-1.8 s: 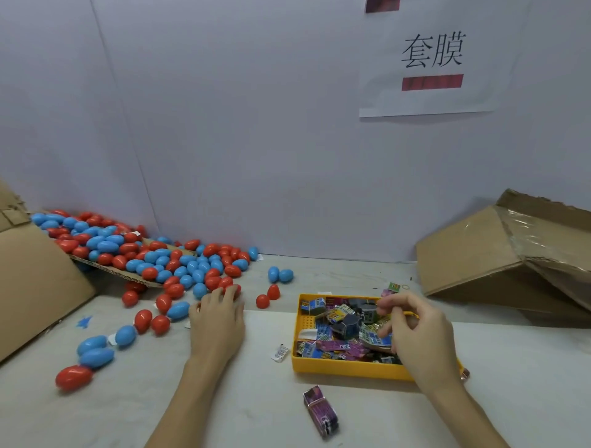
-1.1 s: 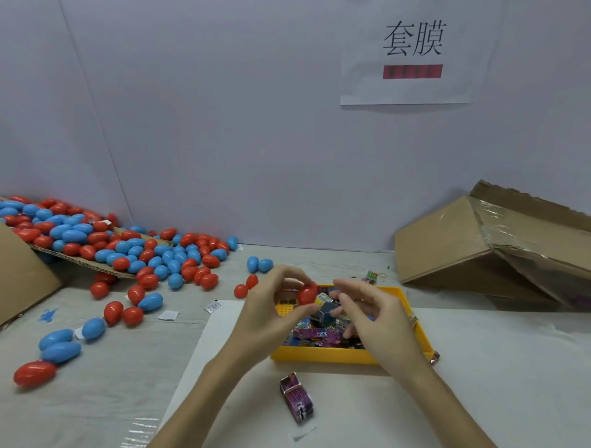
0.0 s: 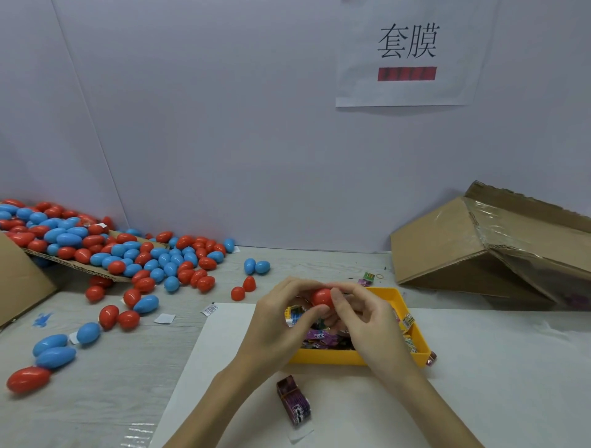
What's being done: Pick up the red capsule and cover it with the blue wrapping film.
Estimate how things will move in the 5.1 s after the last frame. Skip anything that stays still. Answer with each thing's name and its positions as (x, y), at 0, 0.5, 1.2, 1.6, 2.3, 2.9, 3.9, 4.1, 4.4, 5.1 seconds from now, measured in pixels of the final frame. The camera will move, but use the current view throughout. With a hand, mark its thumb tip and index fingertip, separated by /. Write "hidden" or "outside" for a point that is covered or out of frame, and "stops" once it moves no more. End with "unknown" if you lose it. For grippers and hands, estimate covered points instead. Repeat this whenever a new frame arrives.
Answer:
red capsule: (322, 298) (324, 297) (295, 295) (297, 295) (309, 305) (308, 306) (317, 298) (319, 299) (318, 299) (316, 294)
blue wrapping film: hidden hidden hidden (364, 319) (331, 305) (335, 298) (338, 296) (339, 297) (334, 296) (330, 289)
left hand: (323, 304)/(324, 282) (331, 306)/(322, 289) (307, 300)/(294, 283) (310, 298)/(308, 293) (333, 305)/(327, 301) (332, 300)/(327, 302) (319, 299)/(325, 280) (319, 299)/(325, 280) (323, 301)/(319, 285) (317, 291)/(318, 283)
right hand: (336, 291)/(325, 285) (339, 290)/(326, 288) (352, 314)/(347, 310) (352, 318)/(356, 320) (332, 305)/(330, 307) (338, 301)/(336, 301) (346, 294)/(340, 296) (346, 294)/(340, 293) (340, 297)/(334, 297) (337, 295)/(335, 285)

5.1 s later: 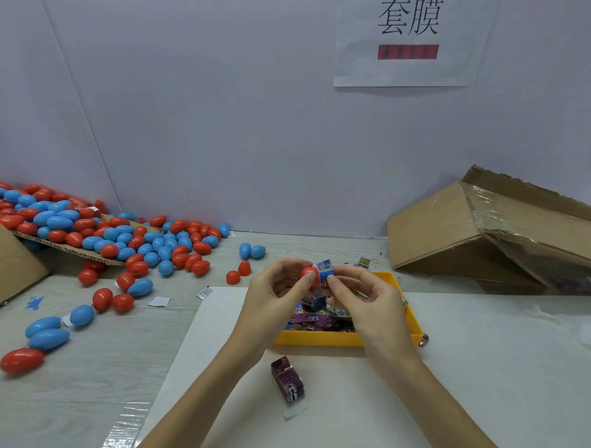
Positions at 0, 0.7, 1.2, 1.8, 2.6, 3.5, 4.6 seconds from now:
red capsule: (311, 277) (311, 277) (316, 273) (320, 277) (328, 283) (499, 202) (537, 192)
blue wrapping film: (325, 272) (324, 275) (326, 279) (325, 286) (326, 282) (498, 204) hidden
folded cardboard ramp: (488, 225) (488, 225) (488, 225) (488, 225) (488, 225) (488, 225) (545, 228)
left hand: (312, 274)/(313, 266) (311, 273)/(314, 261) (318, 285)/(319, 251) (316, 282)/(325, 255) (313, 277)/(325, 260) (307, 274)/(320, 271) (306, 282)/(324, 302)
right hand: (332, 278)/(330, 268) (326, 280)/(328, 267) (328, 274)/(314, 276) (325, 279)/(317, 285) (329, 271)/(313, 281) (496, 213)/(513, 192) (506, 232)/(502, 216)

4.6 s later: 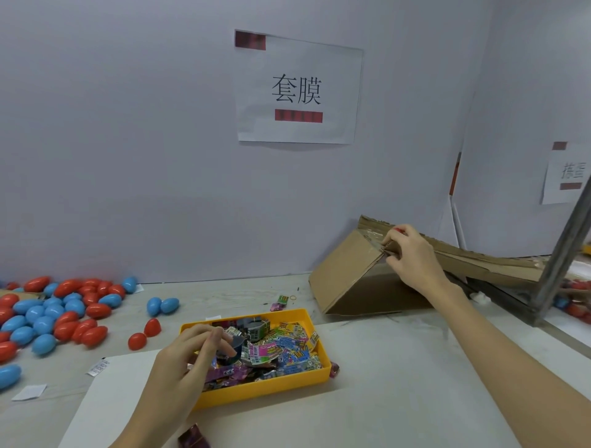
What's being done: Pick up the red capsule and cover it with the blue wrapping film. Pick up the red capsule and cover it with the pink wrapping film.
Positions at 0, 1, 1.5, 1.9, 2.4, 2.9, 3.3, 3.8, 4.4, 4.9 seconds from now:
red capsule: (399, 230) (466, 258) hidden hidden hidden hidden hidden hidden hidden hidden
red capsule: (94, 336) (94, 336) (129, 336) (161, 337) (207, 337) (221, 347) (224, 348) (224, 348) (198, 341) (201, 343)
folded cardboard ramp: (406, 259) (377, 269) stops
left hand: (214, 337)/(234, 354) (198, 327)/(216, 333) (130, 332)/(121, 308) (106, 335)/(113, 328) (212, 350)/(214, 320) (230, 354)/(226, 329) (236, 358)/(230, 333) (234, 356)/(231, 331) (195, 332)/(212, 325) (208, 336)/(220, 330)
right hand: (388, 261)/(384, 248) (284, 310)/(262, 306) (263, 346)/(242, 349) (269, 341)/(250, 351) (241, 337)/(230, 322) (233, 340)/(210, 350) (234, 334)/(207, 350) (235, 330)/(211, 352) (286, 335)/(282, 324) (262, 344)/(268, 345)

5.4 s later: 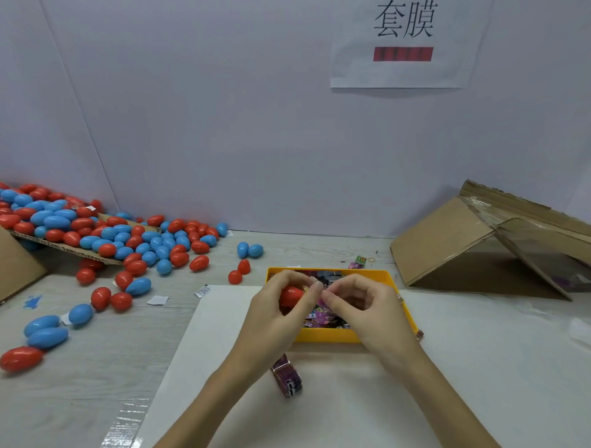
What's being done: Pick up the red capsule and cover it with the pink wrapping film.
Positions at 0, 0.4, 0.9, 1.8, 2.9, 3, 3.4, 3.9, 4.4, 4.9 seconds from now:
red capsule: (291, 297) (277, 292) (298, 286) (311, 291) (305, 280) (308, 280) (311, 284) (313, 285) (316, 288) (312, 291)
pink wrapping film: (319, 292) (317, 289) (331, 297) (327, 287) (318, 275) (320, 277) (318, 291) (318, 299) stops
left hand: (317, 283)/(318, 286) (305, 275)/(304, 277) (304, 289)/(306, 273) (321, 295)/(312, 280) (312, 285)/(308, 262) (317, 291)/(308, 258) (315, 289)/(310, 248) (313, 289)/(315, 266) (309, 289)/(317, 268) (309, 285)/(322, 279)
right hand: (323, 293)/(324, 292) (337, 271)/(316, 280) (333, 287)/(334, 298) (335, 276)/(327, 280) (323, 284)/(322, 265) (321, 284)/(322, 265) (323, 282)/(304, 285) (318, 286)/(300, 292) (320, 287)/(300, 293) (316, 287)/(294, 294)

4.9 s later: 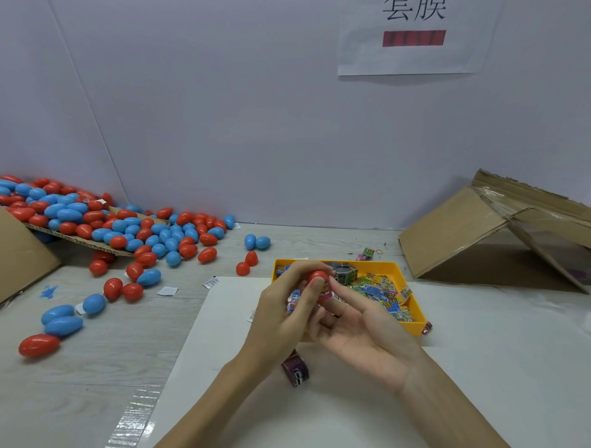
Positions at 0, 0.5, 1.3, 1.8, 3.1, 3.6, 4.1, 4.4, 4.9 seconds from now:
red capsule: (319, 282) (328, 290) (327, 286) (322, 288) (328, 281) (364, 236) (557, 199) hidden hidden
pink wrapping film: (324, 291) (328, 294) (331, 295) hidden (327, 279) (372, 237) (559, 197) hidden hidden
left hand: (317, 276)/(329, 270) (319, 273)/(333, 266) (324, 279)/(335, 265) (319, 276)/(326, 264) (317, 278)/(323, 259) (285, 258)/(294, 262) (262, 252)/(285, 270) (231, 266)/(231, 257) (219, 258)/(216, 240)
right hand: (323, 278)/(301, 285) (327, 275)/(296, 282) (329, 270)/(304, 279) (321, 283)/(303, 287) (321, 287)/(322, 267) (369, 246)/(366, 232) (442, 206)/(432, 200) (370, 255)/(351, 252) (358, 262)/(340, 263)

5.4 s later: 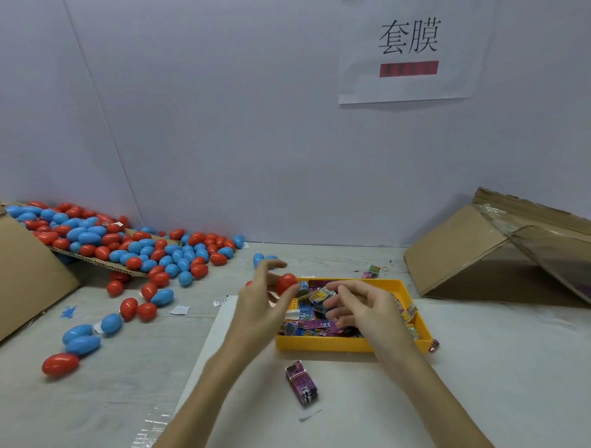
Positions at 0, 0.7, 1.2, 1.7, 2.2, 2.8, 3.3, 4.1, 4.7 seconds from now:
red capsule: (286, 284) (315, 292) (315, 291) (317, 294) (315, 301) (289, 286) (292, 288) (294, 294) (301, 303)
pink wrapping film: hidden hidden hidden hidden hidden hidden hidden (346, 309) (331, 304)
left hand: (298, 286)/(288, 267) (321, 301)/(328, 281) (310, 286)/(317, 280) (326, 302)/(322, 283) (322, 306)/(320, 278) (290, 282)/(294, 273) (298, 283)/(298, 277) (307, 293)/(313, 284) (326, 300)/(325, 298)
right hand: (343, 287)/(329, 287) (319, 289)/(307, 290) (306, 306)/(322, 281) (326, 287)/(325, 291) (327, 295)/(324, 299) (309, 320)/(309, 331) (322, 313)/(322, 284) (345, 288)/(344, 310) (332, 280)/(326, 277)

